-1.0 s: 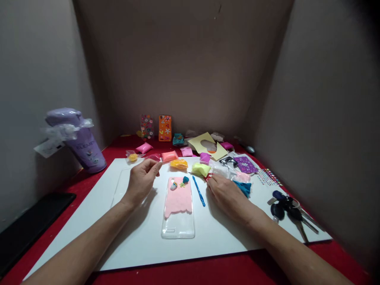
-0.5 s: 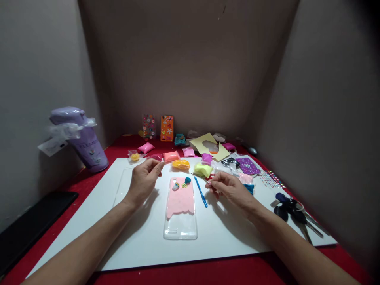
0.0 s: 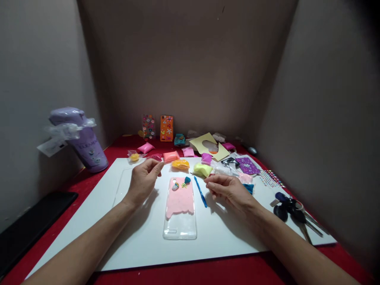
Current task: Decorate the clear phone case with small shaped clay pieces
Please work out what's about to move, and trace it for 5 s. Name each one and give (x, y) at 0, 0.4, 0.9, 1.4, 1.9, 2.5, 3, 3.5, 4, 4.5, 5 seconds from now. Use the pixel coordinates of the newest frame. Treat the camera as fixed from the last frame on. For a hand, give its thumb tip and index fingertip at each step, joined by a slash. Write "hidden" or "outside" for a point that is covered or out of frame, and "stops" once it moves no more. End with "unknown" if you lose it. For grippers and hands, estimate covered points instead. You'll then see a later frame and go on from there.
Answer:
left hand: (163, 163)/(161, 171) (163, 163)/(162, 170) (163, 163)/(162, 170) (163, 163)/(162, 170) (163, 163)/(162, 171) (164, 163)/(162, 170) (164, 163)/(163, 171) (184, 177)/(185, 179) (200, 190)/(206, 192) (201, 195)/(202, 199) (199, 194)/(198, 198)
right hand: (207, 184)/(207, 183) (213, 173)/(216, 185) (210, 181)/(210, 180) (210, 181)/(209, 178) (210, 182)/(210, 179) (212, 182)/(211, 179) (209, 182)/(210, 179) (207, 188)/(205, 183) (206, 190)/(205, 181) (206, 196)/(203, 183) (207, 197)/(203, 182)

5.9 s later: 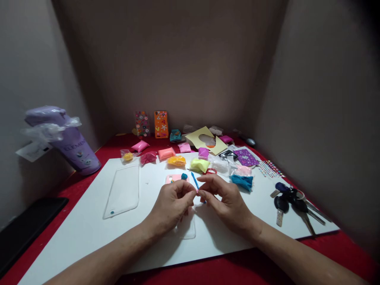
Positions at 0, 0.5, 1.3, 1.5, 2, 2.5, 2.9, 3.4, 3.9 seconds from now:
right hand: (202, 192)/(198, 182) (203, 193)/(197, 183) (201, 192)/(198, 181) (200, 192)/(197, 181) (200, 192)/(197, 182) (201, 196)/(195, 184) (200, 194)/(195, 181) (201, 193)/(200, 196) (202, 191)/(200, 195)

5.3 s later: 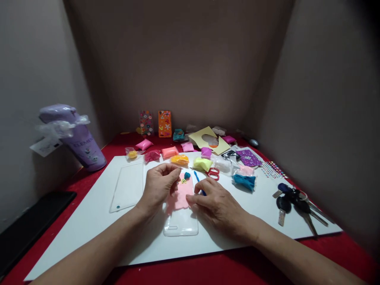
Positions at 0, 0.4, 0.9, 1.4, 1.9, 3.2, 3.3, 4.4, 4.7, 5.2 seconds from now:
clear phone case with pink clay decoration: (181, 203) (181, 203) (181, 203) (181, 203) (181, 203) (181, 203) (181, 203) (182, 206) (183, 212) (183, 208)
left hand: (183, 169)/(180, 173) (185, 172)/(181, 176) (186, 173)/(183, 178) (185, 172)/(182, 176) (175, 165)/(173, 168) (181, 169)/(180, 172) (182, 169)/(181, 173) (188, 174)/(185, 178) (192, 179)/(189, 185) (191, 178)/(188, 184)
right hand: (197, 203)/(190, 205) (195, 205)/(191, 203) (197, 199)/(190, 198) (191, 209)/(188, 201) (194, 204)/(189, 198) (193, 206)/(192, 203) (193, 206)/(191, 202) (196, 200)/(191, 196) (197, 201)/(201, 207) (197, 207)/(205, 208)

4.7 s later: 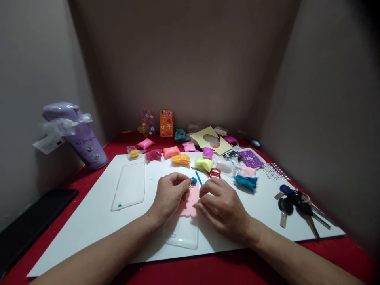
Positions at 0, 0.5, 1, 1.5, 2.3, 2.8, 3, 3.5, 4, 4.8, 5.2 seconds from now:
left hand: (194, 179)/(190, 184) (193, 178)/(190, 184) (188, 173)/(187, 177) (199, 182)/(197, 188) (204, 186)/(202, 194) (202, 182)/(200, 195) (201, 183)/(198, 194) (199, 187)/(197, 188) (199, 179)/(193, 194) (207, 193)/(199, 212) (200, 180)/(214, 198)
right hand: (199, 202)/(203, 207) (198, 207)/(207, 208) (220, 197)/(219, 202) (205, 194)/(201, 186) (210, 187)/(206, 191) (253, 142)/(254, 155) (251, 152)/(251, 156) (252, 155)/(250, 157) (217, 171)/(216, 177) (209, 202)/(205, 204) (217, 194)/(213, 193)

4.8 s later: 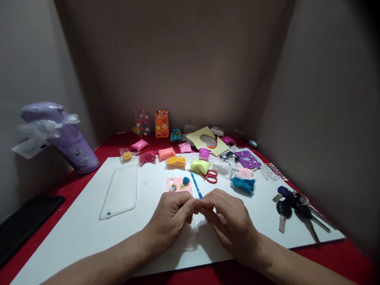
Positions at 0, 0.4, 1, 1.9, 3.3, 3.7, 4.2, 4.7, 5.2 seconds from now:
left hand: (201, 199)/(193, 220) (194, 186)/(209, 205) (202, 195)/(203, 204) (201, 195)/(195, 219) (196, 211)/(190, 219) (194, 210)/(188, 220) (202, 210)/(191, 219) (200, 208)/(198, 214) (196, 201)/(194, 218)
right hand: (204, 210)/(200, 212) (212, 201)/(208, 200) (210, 205)/(203, 202) (207, 209)/(201, 206) (206, 213)/(200, 214) (203, 213)/(201, 217) (217, 195)/(215, 203) (225, 185)/(226, 195) (217, 190)/(211, 186)

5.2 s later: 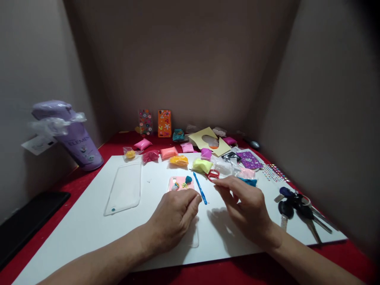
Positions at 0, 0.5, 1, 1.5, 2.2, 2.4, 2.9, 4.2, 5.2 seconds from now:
left hand: (199, 198)/(197, 214) (197, 194)/(194, 212) (194, 188)/(191, 193) (185, 170)/(190, 189) (179, 166)/(172, 176) (179, 164)/(173, 182) (179, 165)/(176, 176) (181, 171)/(177, 175) (186, 184)/(192, 185)
right hand: (221, 188)/(214, 184) (213, 198)/(206, 196) (213, 199)/(205, 197) (213, 198)/(206, 198) (215, 198)/(206, 198) (214, 198)/(205, 197) (203, 206)/(194, 202) (207, 206)/(205, 213) (207, 215)/(203, 223)

